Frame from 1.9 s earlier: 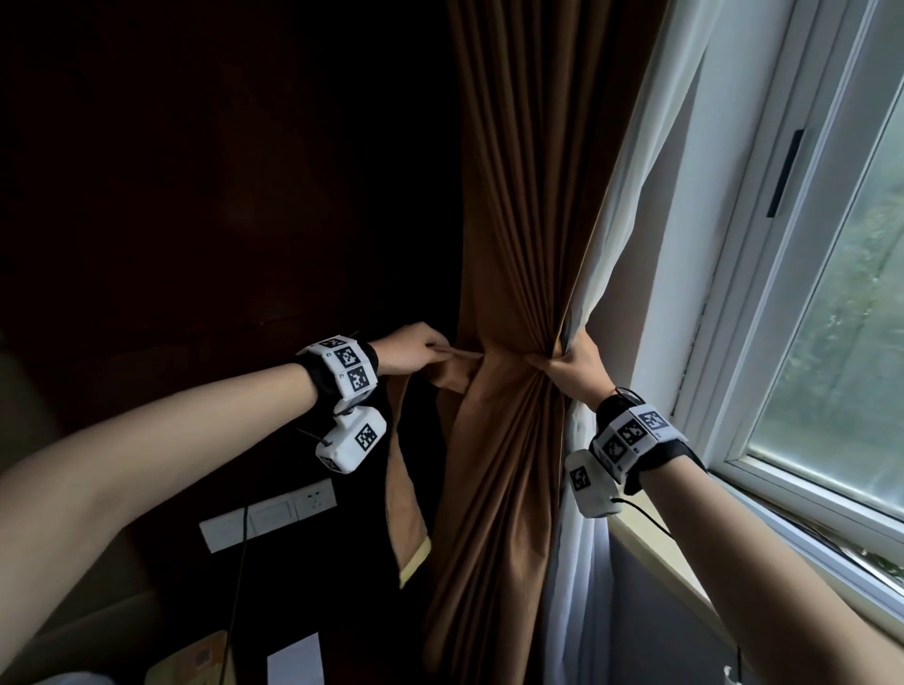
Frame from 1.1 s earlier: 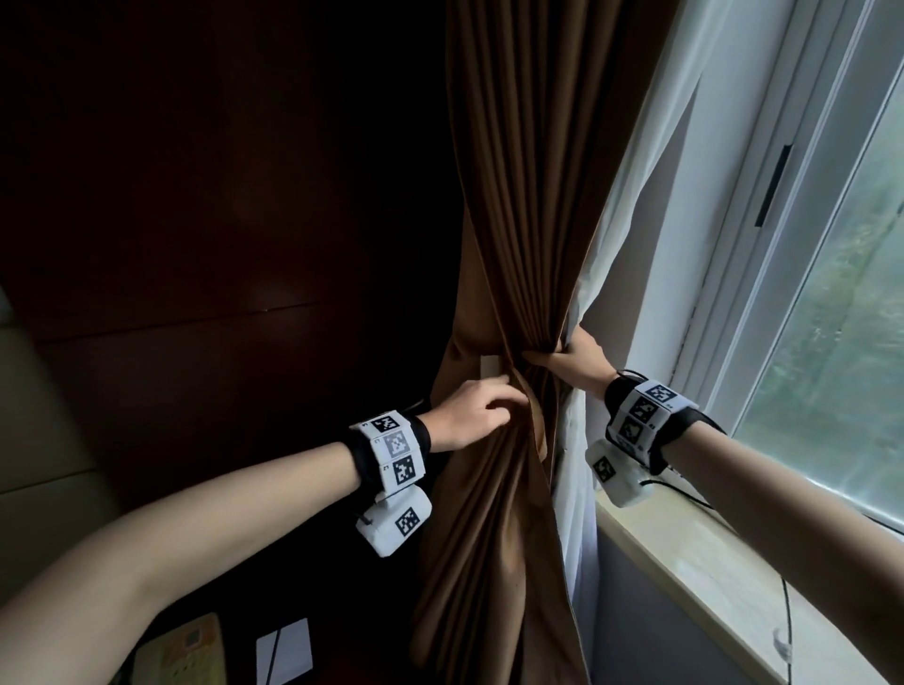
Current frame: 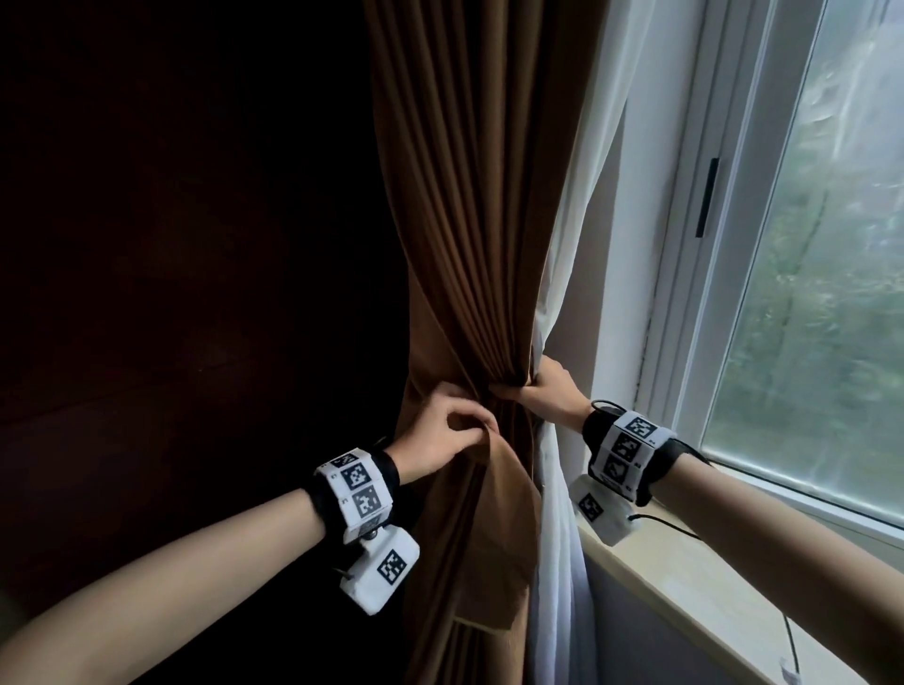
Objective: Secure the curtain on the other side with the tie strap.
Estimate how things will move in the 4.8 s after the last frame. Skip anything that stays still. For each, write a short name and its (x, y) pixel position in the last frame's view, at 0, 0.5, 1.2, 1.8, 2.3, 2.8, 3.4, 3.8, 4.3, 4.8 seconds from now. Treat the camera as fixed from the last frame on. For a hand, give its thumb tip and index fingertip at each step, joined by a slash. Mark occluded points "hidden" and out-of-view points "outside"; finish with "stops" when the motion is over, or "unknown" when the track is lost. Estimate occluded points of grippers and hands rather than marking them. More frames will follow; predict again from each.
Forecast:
brown curtain: (484, 332) (482, 330) (477, 325) (475, 349) (462, 366) (457, 365) (446, 374) (424, 368) (426, 364) (442, 361)
brown fabric tie strap: (501, 501) (542, 479) (529, 464) (524, 448) (503, 453) (496, 436) (485, 437) (454, 440) (451, 448) (460, 433)
white sheer curtain: (548, 438) (545, 329) (549, 290) (521, 583) (531, 653) (527, 535) (511, 489) (493, 481) (496, 486) (496, 476)
left hand: (485, 435)/(496, 429) (522, 428)/(456, 382) (515, 415)/(467, 378) (499, 401)/(478, 387) (484, 414)/(464, 394) (480, 414)/(457, 393) (468, 423)/(450, 402) (449, 427)/(427, 397) (455, 434)/(433, 395) (467, 418)/(456, 392)
right hand: (491, 388)/(500, 374) (487, 389)/(495, 369) (474, 401)/(469, 357) (499, 403)/(498, 379) (497, 471)/(515, 445) (563, 447)/(558, 448) (515, 399)/(523, 405) (475, 411)/(491, 412) (468, 424)/(473, 417) (475, 402)/(481, 397)

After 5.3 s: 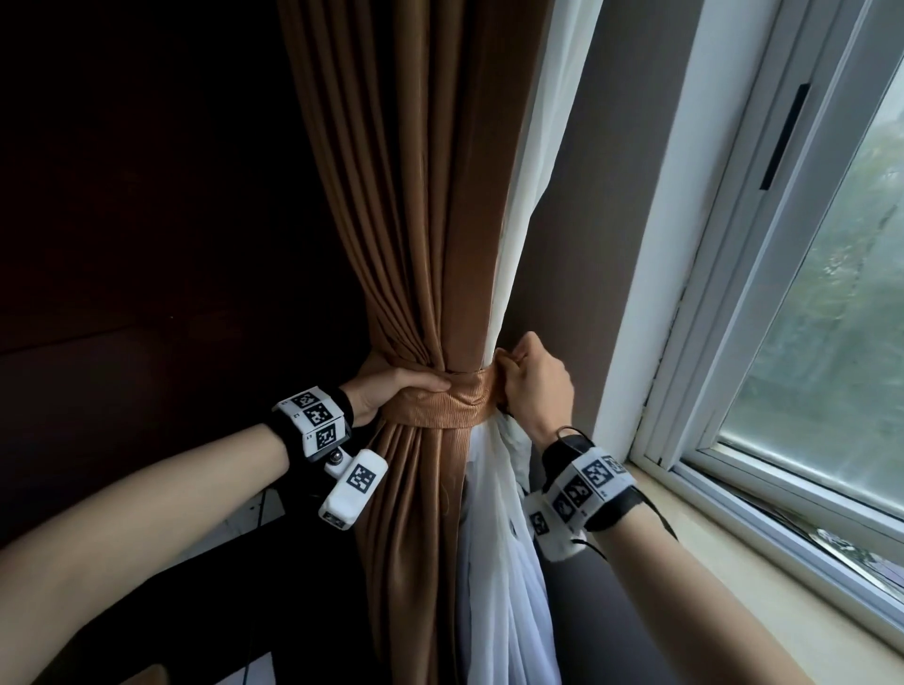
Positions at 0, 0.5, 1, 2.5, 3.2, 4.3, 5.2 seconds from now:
brown curtain: (431, 322) (412, 333) (415, 334) (443, 312) (462, 320) (483, 314) (478, 306)
brown fabric tie strap: (449, 401) (430, 406) (428, 406) (430, 396) (440, 391) (429, 395) (421, 391)
white sheer curtain: (492, 452) (473, 462) (475, 483) (504, 449) (520, 452) (540, 565) (536, 563)
left hand: (455, 391)/(444, 361) (442, 394)/(431, 363) (436, 401)/(435, 373) (418, 397)/(423, 341) (414, 391)/(411, 387) (434, 399)/(435, 390) (393, 387)/(396, 383)
right hand: (507, 351)/(516, 360) (477, 372)/(496, 368) (412, 421)/(438, 364) (443, 408)/(440, 369) (459, 410)/(469, 368) (431, 375)/(433, 365) (421, 360)/(421, 355)

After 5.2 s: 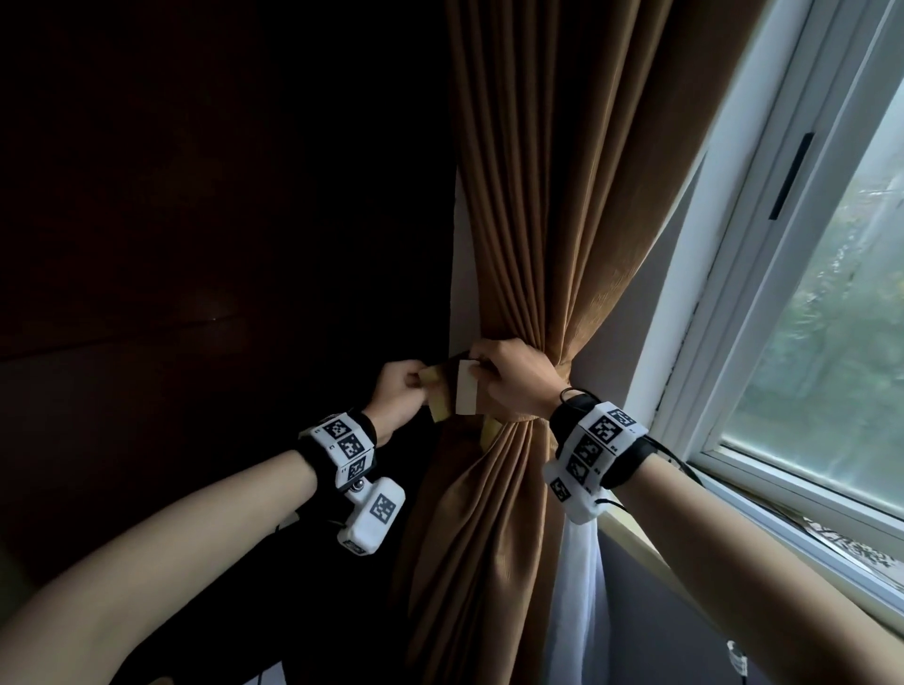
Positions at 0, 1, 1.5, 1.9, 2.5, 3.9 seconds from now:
brown fabric tie strap: (469, 391) (477, 385) (478, 385) (481, 385) (497, 390) (482, 384)
left hand: (440, 388)/(444, 384) (463, 375)/(458, 377) (463, 376)/(460, 373) (468, 374)/(461, 377) (473, 379)/(473, 372) (485, 401)/(482, 385)

